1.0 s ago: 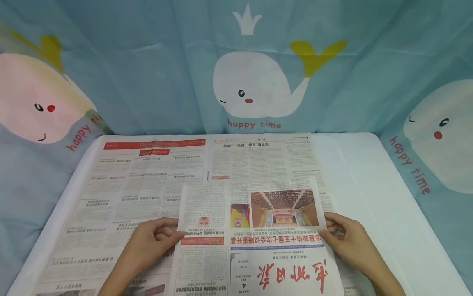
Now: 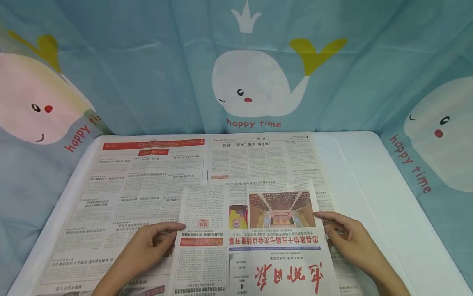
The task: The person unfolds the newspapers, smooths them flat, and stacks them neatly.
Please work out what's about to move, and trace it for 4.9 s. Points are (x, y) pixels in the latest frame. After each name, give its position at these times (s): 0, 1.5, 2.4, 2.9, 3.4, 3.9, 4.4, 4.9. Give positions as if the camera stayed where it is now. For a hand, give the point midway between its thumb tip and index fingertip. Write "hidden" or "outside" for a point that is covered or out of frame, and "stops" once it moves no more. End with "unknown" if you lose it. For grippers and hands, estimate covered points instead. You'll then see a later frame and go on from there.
newspaper with red masthead and color photos: (251, 241) (251, 241) (263, 246) (262, 240) (262, 239) (262, 242) (257, 222) (255, 207)
left hand: (175, 234) (175, 233) (182, 250) (183, 243) (178, 244) (182, 246) (185, 228) (186, 189)
right hand: (315, 219) (314, 223) (317, 228) (327, 228) (324, 226) (318, 229) (321, 207) (314, 184)

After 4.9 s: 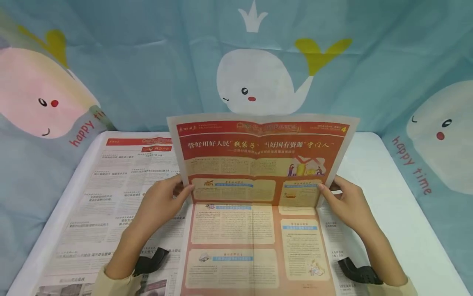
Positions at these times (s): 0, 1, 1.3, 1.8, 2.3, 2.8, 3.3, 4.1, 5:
left hand: (188, 186) (195, 194) (197, 198) (199, 204) (196, 206) (199, 208) (200, 209) (196, 207) (200, 207)
right hand: (315, 184) (312, 182) (312, 181) (311, 180) (312, 182) (314, 181) (305, 178) (236, 198) (199, 213)

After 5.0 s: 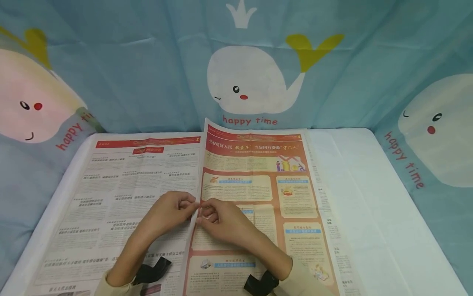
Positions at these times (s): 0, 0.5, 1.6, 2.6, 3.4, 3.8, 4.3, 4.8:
newspaper with red masthead and color photos: (257, 203) (259, 204) (259, 204) (254, 205) (239, 207) (230, 203) (223, 205) (223, 204)
left hand: (194, 209) (197, 207) (198, 211) (194, 208) (185, 210) (173, 211) (154, 209) (153, 206)
right hand: (193, 215) (191, 213) (198, 212) (204, 203) (218, 196) (241, 195) (251, 185) (263, 188)

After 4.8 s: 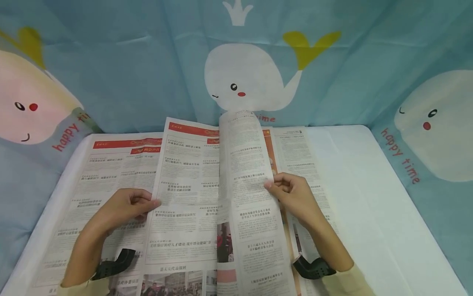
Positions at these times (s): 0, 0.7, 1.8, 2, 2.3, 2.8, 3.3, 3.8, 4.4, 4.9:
newspaper with red masthead and color photos: (222, 202) (226, 209) (230, 207) (232, 206) (234, 205) (229, 207) stops
left hand: (152, 205) (127, 215) (87, 222) (86, 222) (84, 222) (73, 225) (73, 228) (73, 230) (71, 227) (70, 227)
right hand: (261, 187) (295, 186) (337, 183) (349, 182) (360, 175) (357, 177) (351, 180) (352, 182) stops

